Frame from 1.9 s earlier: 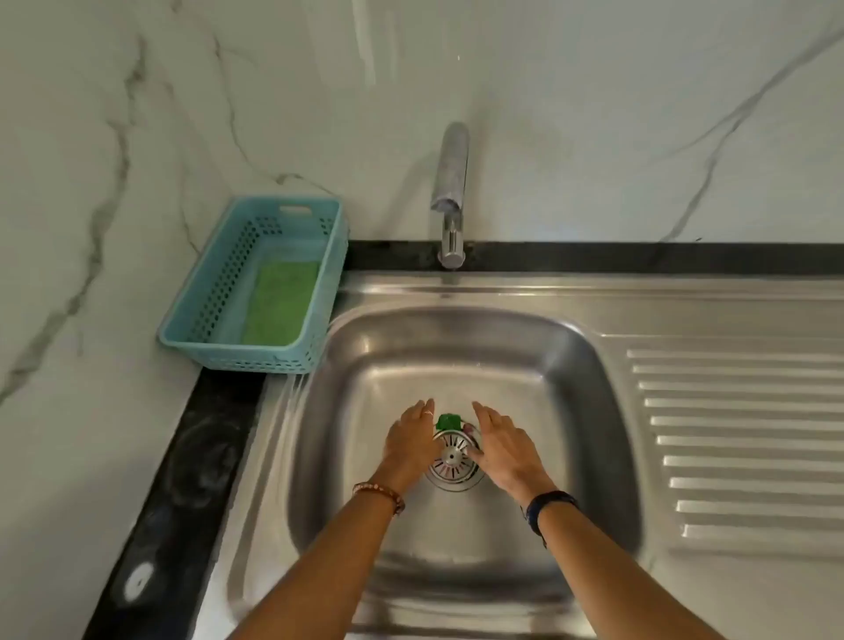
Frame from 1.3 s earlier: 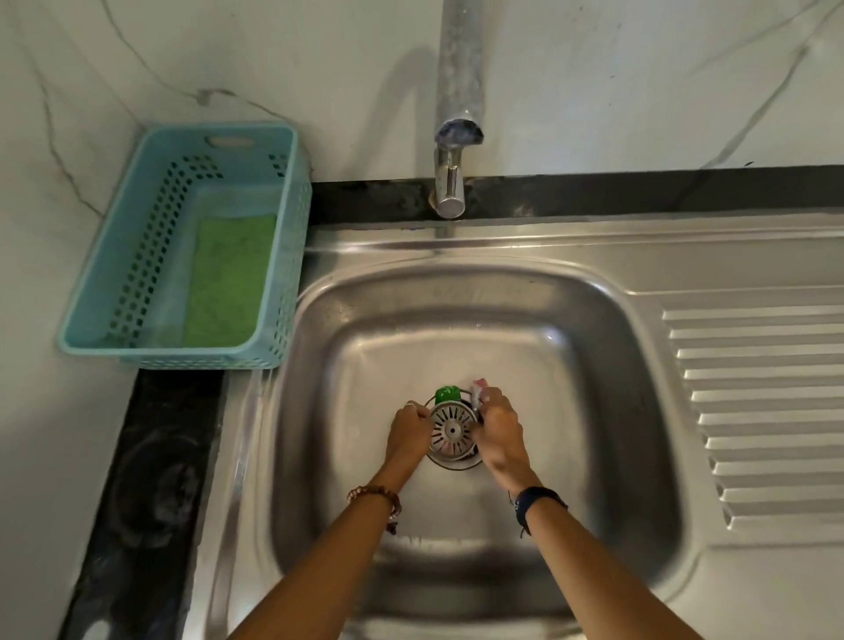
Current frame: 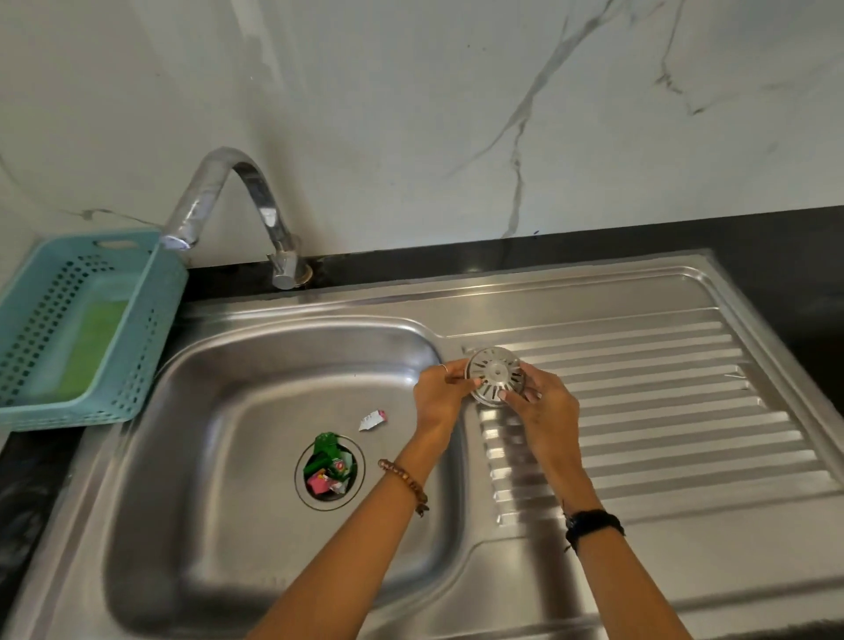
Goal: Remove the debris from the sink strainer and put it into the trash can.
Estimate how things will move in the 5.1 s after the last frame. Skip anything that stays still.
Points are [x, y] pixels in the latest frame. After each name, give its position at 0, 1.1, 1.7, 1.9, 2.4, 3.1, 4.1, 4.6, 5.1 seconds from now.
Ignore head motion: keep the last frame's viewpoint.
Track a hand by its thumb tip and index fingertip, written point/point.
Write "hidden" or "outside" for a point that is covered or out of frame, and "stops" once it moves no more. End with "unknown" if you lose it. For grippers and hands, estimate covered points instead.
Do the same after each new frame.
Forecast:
long green wrapper: [324, 450] [335, 458] [290, 457] [276, 465] outside outside hidden hidden hidden
white wrapper scrap: [373, 420] [378, 428] [363, 481] [361, 458] [191, 581] outside hidden hidden hidden
left hand: [476, 381]/[472, 362] [330, 446]/[334, 426] [281, 454]/[288, 455] [277, 463]/[282, 461] outside outside outside [211, 555]/[210, 573] [315, 483]/[313, 468]
right hand: [505, 389]/[517, 361] [373, 425]/[363, 412] [331, 485]/[345, 480] [325, 468]/[328, 472] outside outside outside [239, 508]/[231, 531] [339, 456]/[341, 460]

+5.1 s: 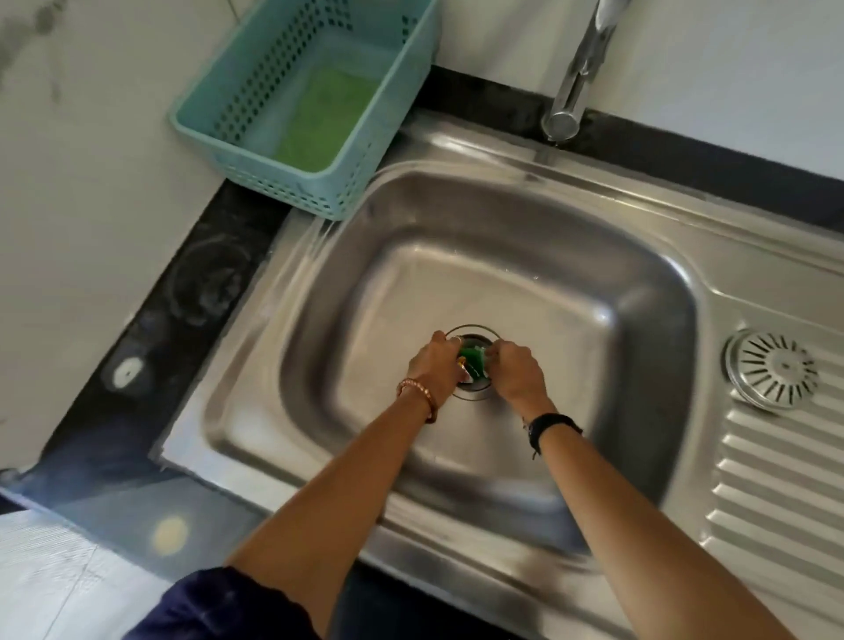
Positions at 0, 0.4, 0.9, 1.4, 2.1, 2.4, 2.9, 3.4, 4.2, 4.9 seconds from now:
wide green wrapper piece: [473, 359] [465, 357] [491, 323] [130, 549] outside [201, 615] outside hidden hidden hidden
pink wrapper scrap: [462, 364] [458, 374] [448, 354] [165, 580] outside [215, 639] hidden hidden hidden hidden
left hand: [462, 368]/[461, 352] [449, 358]/[445, 357] [440, 355]/[446, 358] [106, 625]/[116, 635] outside outside outside outside [454, 356]/[460, 351] [451, 346]/[449, 346]
right hand: [495, 355]/[490, 357] [479, 356]/[478, 349] [470, 329]/[480, 356] [115, 588]/[97, 606] outside [215, 618]/[211, 613] outside outside [491, 356]/[493, 360] [481, 373]/[483, 378]

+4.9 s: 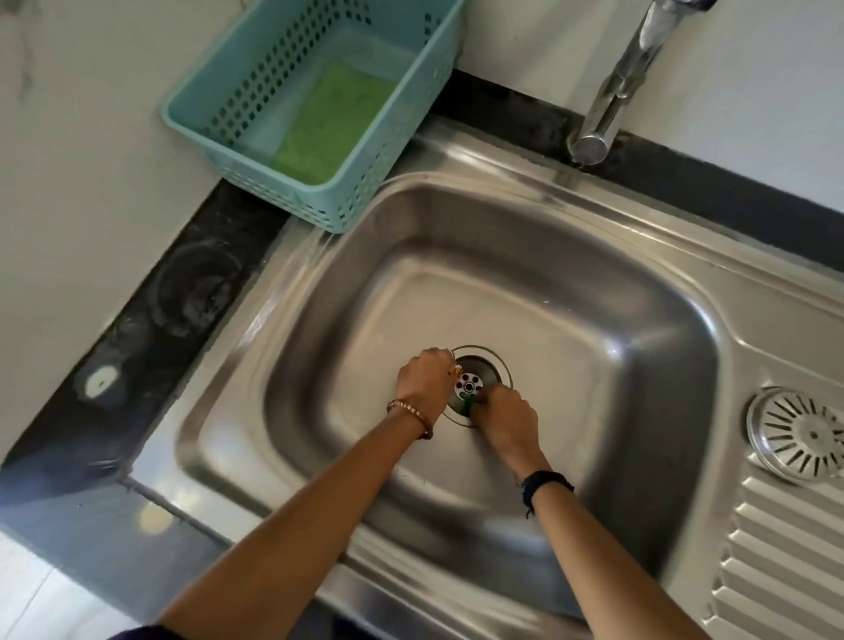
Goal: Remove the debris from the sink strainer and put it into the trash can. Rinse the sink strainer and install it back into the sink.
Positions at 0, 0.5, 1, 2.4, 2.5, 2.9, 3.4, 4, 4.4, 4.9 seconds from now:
round metal sink strainer: [798, 434] [798, 434] [798, 434] [798, 434] [798, 434] [798, 434] [798, 434] [798, 434] [792, 424] [668, 366]
orange wrapper scrap: [456, 372] [430, 371] [95, 533] hidden hidden hidden hidden hidden hidden hidden
small crumpled green wrapper: [470, 402] [482, 358] [232, 428] [231, 569] [231, 569] [231, 569] [231, 569] hidden hidden hidden
left hand: [450, 368]/[448, 367] [435, 374]/[430, 376] [130, 521]/[123, 509] outside/[177, 633] outside outside outside [599, 451]/[613, 435] [755, 446]/[761, 448] [646, 367]/[661, 369]
right hand: [480, 398]/[481, 404] [478, 364]/[474, 375] [172, 479]/[157, 506] [181, 608]/[187, 617] [157, 622]/[154, 638] outside outside [641, 427]/[624, 424] [786, 432]/outside [650, 364]/[692, 344]

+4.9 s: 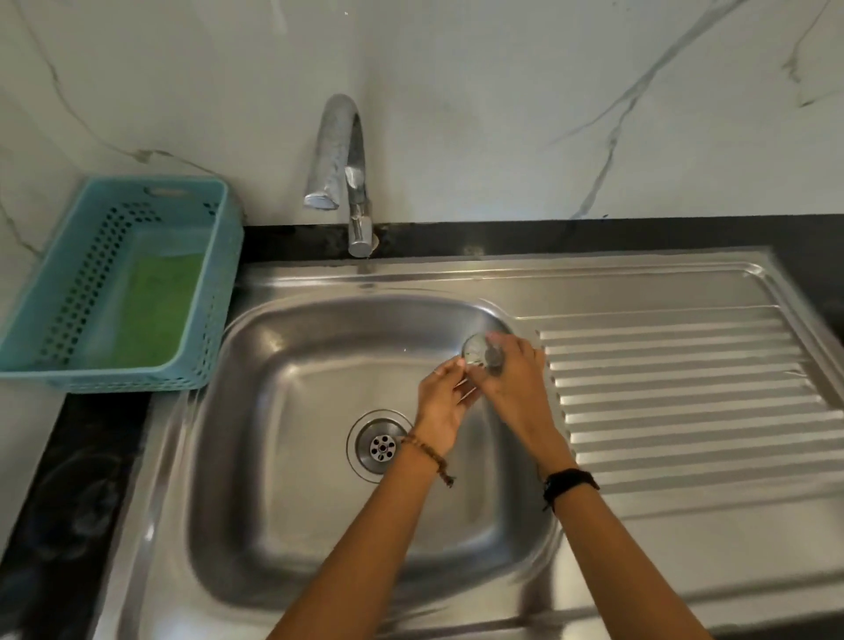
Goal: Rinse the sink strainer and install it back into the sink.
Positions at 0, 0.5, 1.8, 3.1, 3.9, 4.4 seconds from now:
round metal sink strainer: [481, 355] [335, 336] [362, 370] [354, 351] [351, 359] [376, 386]
left hand: [466, 363]/[475, 359] [311, 335]/[314, 330] [339, 374]/[340, 365] [343, 370]/[342, 350] [338, 375]/[347, 361] [332, 401]/[332, 374]
right hand: [467, 360]/[485, 334] [337, 239]/[361, 218] [371, 377]/[374, 364] [389, 349]/[375, 337] [364, 232]/[356, 226] [393, 373]/[389, 367]

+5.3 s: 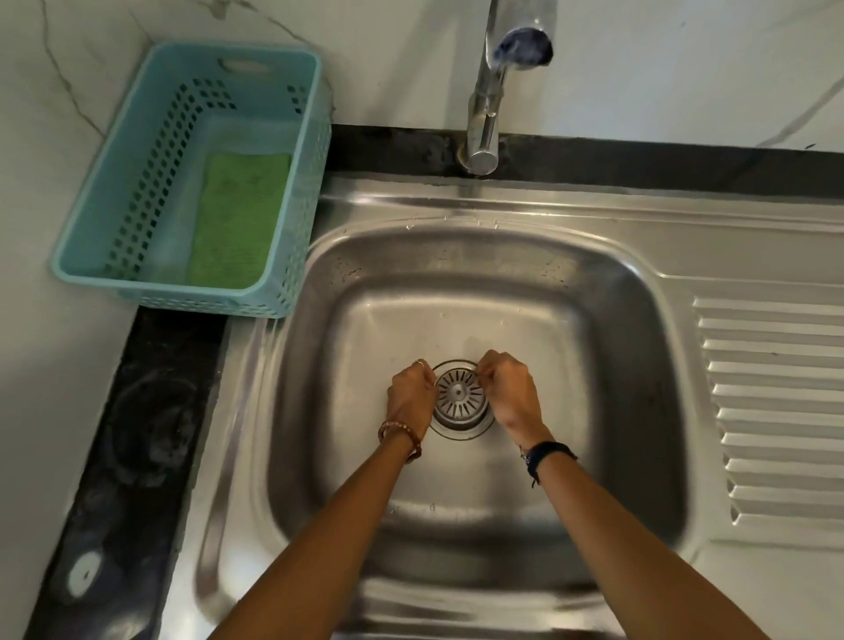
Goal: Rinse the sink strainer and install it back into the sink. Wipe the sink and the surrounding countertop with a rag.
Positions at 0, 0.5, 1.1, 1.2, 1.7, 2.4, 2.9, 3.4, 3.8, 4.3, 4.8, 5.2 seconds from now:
green rag: [239, 220] [239, 220] [239, 220] [239, 220] [237, 227] [201, 66] [421, 263] [368, 232] [355, 237] [550, 239] [418, 224] [540, 254]
left hand: [425, 387]/[434, 384] [427, 389]/[423, 357] [415, 350]/[422, 342] [384, 332]/[393, 325] [167, 238]/[168, 219] [215, 228]/[175, 185] [284, 238]/[270, 217] [304, 275]/[279, 261] [294, 253]/[271, 230] [393, 255]/[387, 178] [354, 263]/[364, 194] [364, 264]/[365, 191]
right hand: [489, 372]/[478, 373] [482, 383]/[485, 362] [430, 341]/[434, 346] [406, 322]/[408, 327] [182, 162]/[193, 164] [220, 42]/[217, 60] [427, 222]/[407, 219] [310, 245]/[305, 199] [321, 250]/[313, 206] [524, 255]/[544, 204] [407, 251]/[397, 194] [510, 254]/[526, 204]

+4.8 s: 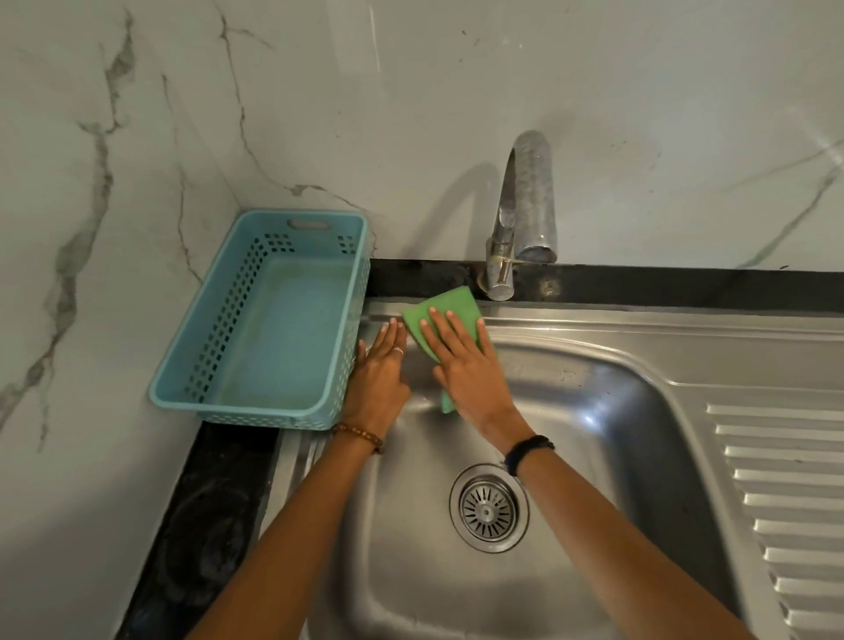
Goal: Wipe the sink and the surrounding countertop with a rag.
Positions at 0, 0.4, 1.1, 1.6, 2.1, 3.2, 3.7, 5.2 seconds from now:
green rag: [444, 337] [556, 362] [620, 364] [746, 430] [781, 476] [722, 387] [665, 355] outside
left hand: [390, 374]/[400, 315] [398, 375]/[401, 313] [527, 408]/[519, 345] [721, 402]/[760, 412] [815, 408]/[841, 429] [614, 359]/[614, 318] [694, 373]/[638, 323] [790, 402]/[787, 352]
right hand: [436, 363]/[428, 316] [529, 364]/[540, 321] [620, 374]/[623, 320] [780, 395]/[765, 372] outside/[784, 453] [696, 398]/[690, 337] [635, 368]/[622, 326] [840, 409]/[820, 381]

